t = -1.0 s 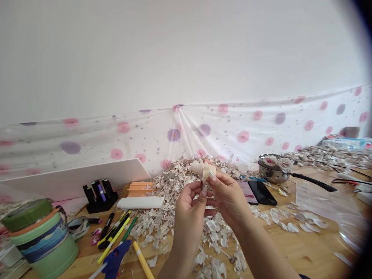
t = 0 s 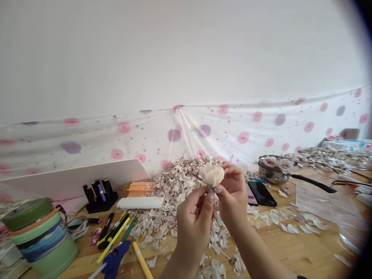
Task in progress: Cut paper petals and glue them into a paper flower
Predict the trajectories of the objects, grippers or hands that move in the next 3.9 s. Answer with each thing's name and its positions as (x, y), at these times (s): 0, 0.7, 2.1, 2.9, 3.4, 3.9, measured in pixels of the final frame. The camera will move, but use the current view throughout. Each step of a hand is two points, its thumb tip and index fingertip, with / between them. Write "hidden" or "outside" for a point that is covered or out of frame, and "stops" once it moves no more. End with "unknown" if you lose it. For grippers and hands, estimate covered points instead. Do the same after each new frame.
cream paper flower on a stem: (210, 174) (200, 191) (210, 187) (209, 179) (209, 179) (212, 192)
cream paper petal: (215, 175) (209, 192) (219, 188) hidden hidden hidden
left hand: (213, 192)/(215, 191) (192, 200)/(196, 194) (202, 197)/(207, 195) (206, 194)/(209, 198) (205, 194)/(206, 198) (190, 184)/(191, 184)
right hand: (216, 184)/(225, 174) (197, 198)/(190, 187) (201, 196)/(198, 192) (197, 192)/(192, 184) (197, 191)/(193, 185) (207, 203)/(205, 205)

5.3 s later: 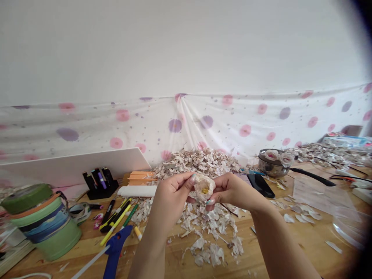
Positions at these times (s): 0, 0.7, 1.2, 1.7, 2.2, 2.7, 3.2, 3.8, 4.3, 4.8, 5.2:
cream paper flower on a stem: (204, 188) (205, 183) (204, 181) (202, 180) (201, 181) (204, 188) (170, 244) (164, 234) stops
cream paper petal: (196, 179) (195, 178) (195, 177) (194, 176) (191, 178) (168, 172) (130, 176) (133, 177) (147, 178) (181, 188) (189, 183)
left hand: (196, 176)/(199, 172) (194, 173)/(196, 170) (194, 171)/(195, 169) (193, 171)/(194, 169) (193, 173)/(194, 169) (167, 172)/(167, 165) (127, 179)/(129, 169) (129, 178)/(131, 170) (143, 178)/(147, 170) (176, 188)/(182, 182) (183, 185)/(191, 187)
right hand: (205, 204)/(207, 205) (206, 197)/(207, 198) (206, 193)/(208, 194) (203, 192)/(207, 194) (203, 196)/(208, 196) (206, 202)/(208, 201) (182, 249)/(177, 250) (171, 241)/(170, 236) unknown

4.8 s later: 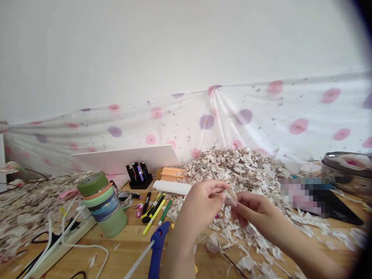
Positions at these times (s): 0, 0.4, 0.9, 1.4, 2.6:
cream paper petal: (230, 196) (238, 191) (244, 189) (234, 186) (231, 188)
left hand: (224, 195)/(230, 188) (233, 193)/(241, 195) (239, 196)/(244, 185) (225, 187)/(232, 176) (228, 184)/(230, 181)
right hand: (226, 203)/(232, 217) (233, 195)/(236, 206) (238, 194)/(237, 198) (235, 197)/(234, 197) (230, 198)/(236, 210)

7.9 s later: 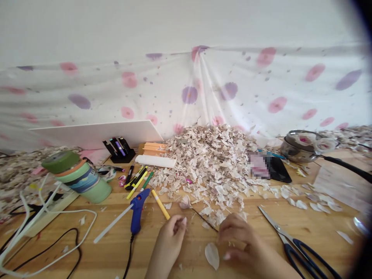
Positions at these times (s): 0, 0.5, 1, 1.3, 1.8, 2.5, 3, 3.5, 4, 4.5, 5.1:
cream paper flower on a stem: (185, 203) (183, 201) (208, 203) (211, 208) (204, 200) (200, 197) (190, 191) (207, 258) (207, 246) (212, 256) (218, 276)
cream paper petal: (212, 255) (212, 248) (224, 239) (221, 236) (215, 232) (207, 225) (208, 218) (204, 214) (213, 217) (229, 204) (228, 243)
left hand: (186, 217)/(187, 223) (193, 209)/(193, 215) (210, 217)/(207, 228) (209, 223)/(207, 232) (206, 217)/(204, 221) (211, 218)/(205, 222) (202, 210)/(196, 220) (198, 226)/(199, 227) (208, 234)/(207, 226) (204, 239)/(203, 253) (208, 260)/(204, 267)
right hand: (223, 252)/(220, 247) (220, 251)/(219, 259) (225, 230)/(223, 229) (219, 235)/(227, 240) (219, 229)/(222, 238) (209, 222)/(217, 229) (218, 222)/(220, 204) (220, 207)/(206, 216) (212, 212)/(211, 216) (231, 200)/(230, 195) (234, 243)/(226, 232)

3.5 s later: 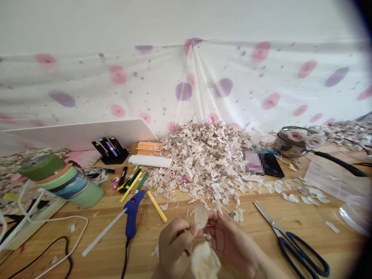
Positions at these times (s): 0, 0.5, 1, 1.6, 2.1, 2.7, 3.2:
cream paper flower on a stem: (205, 262) (205, 248) (210, 260) outside outside outside (202, 247)
cream paper petal: (201, 216) (210, 218) (226, 204) (226, 251) (215, 266) (216, 269) (217, 248)
left hand: (195, 229)/(196, 230) (205, 235)/(205, 227) (201, 243)/(201, 256) (206, 268)/(202, 274) (204, 273)/(207, 274) (201, 272)/(202, 278) (209, 238)/(197, 247)
right hand: (217, 208)/(203, 217) (209, 213)/(208, 217) (228, 200)/(226, 194) (232, 249)/(224, 238) (228, 268)/(212, 254) (228, 277)/(211, 258) (224, 261)/(216, 245)

